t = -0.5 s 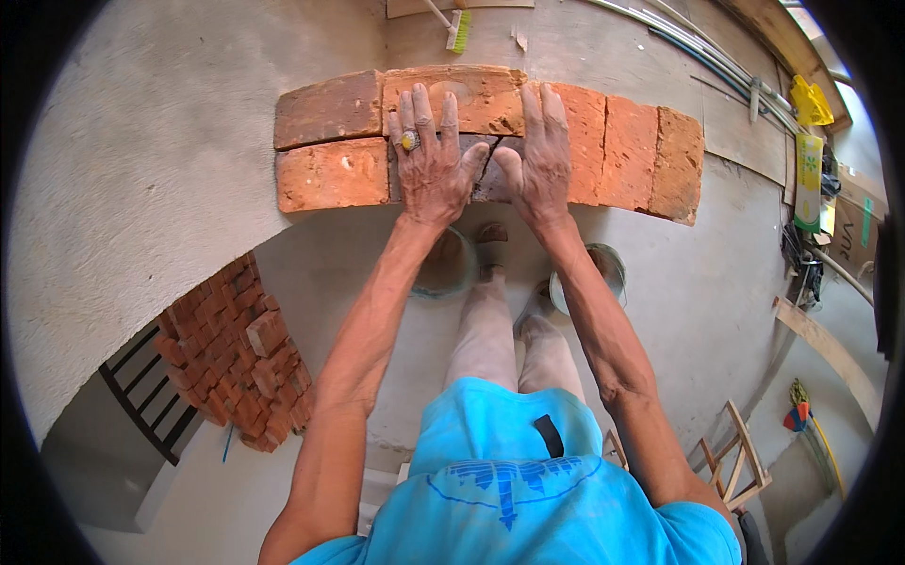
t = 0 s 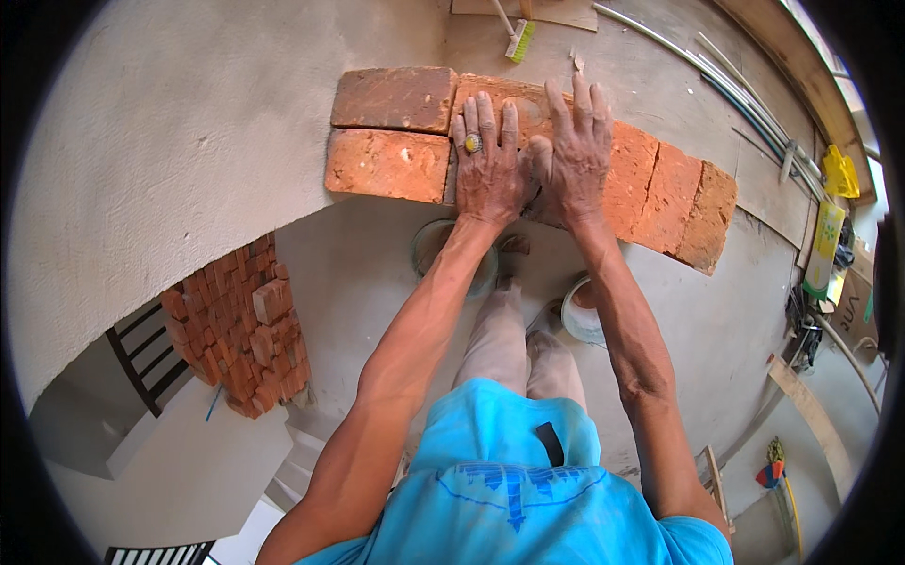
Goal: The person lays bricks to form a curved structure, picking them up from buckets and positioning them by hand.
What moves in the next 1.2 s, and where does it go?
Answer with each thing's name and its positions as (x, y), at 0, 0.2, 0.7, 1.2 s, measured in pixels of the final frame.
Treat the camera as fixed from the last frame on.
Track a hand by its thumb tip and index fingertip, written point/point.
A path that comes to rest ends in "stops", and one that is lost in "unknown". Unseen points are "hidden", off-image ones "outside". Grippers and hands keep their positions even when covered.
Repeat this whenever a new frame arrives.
long orange brick: (515, 110) (520, 112) (529, 102) (503, 72)
left hand: (529, 149)/(509, 104) (525, 147)/(510, 105) (523, 158)/(506, 112) (428, 378)/(420, 366)
right hand: (531, 139)/(550, 86) (527, 135)/(541, 84) (556, 284)/(551, 248) (628, 387)/(624, 384)

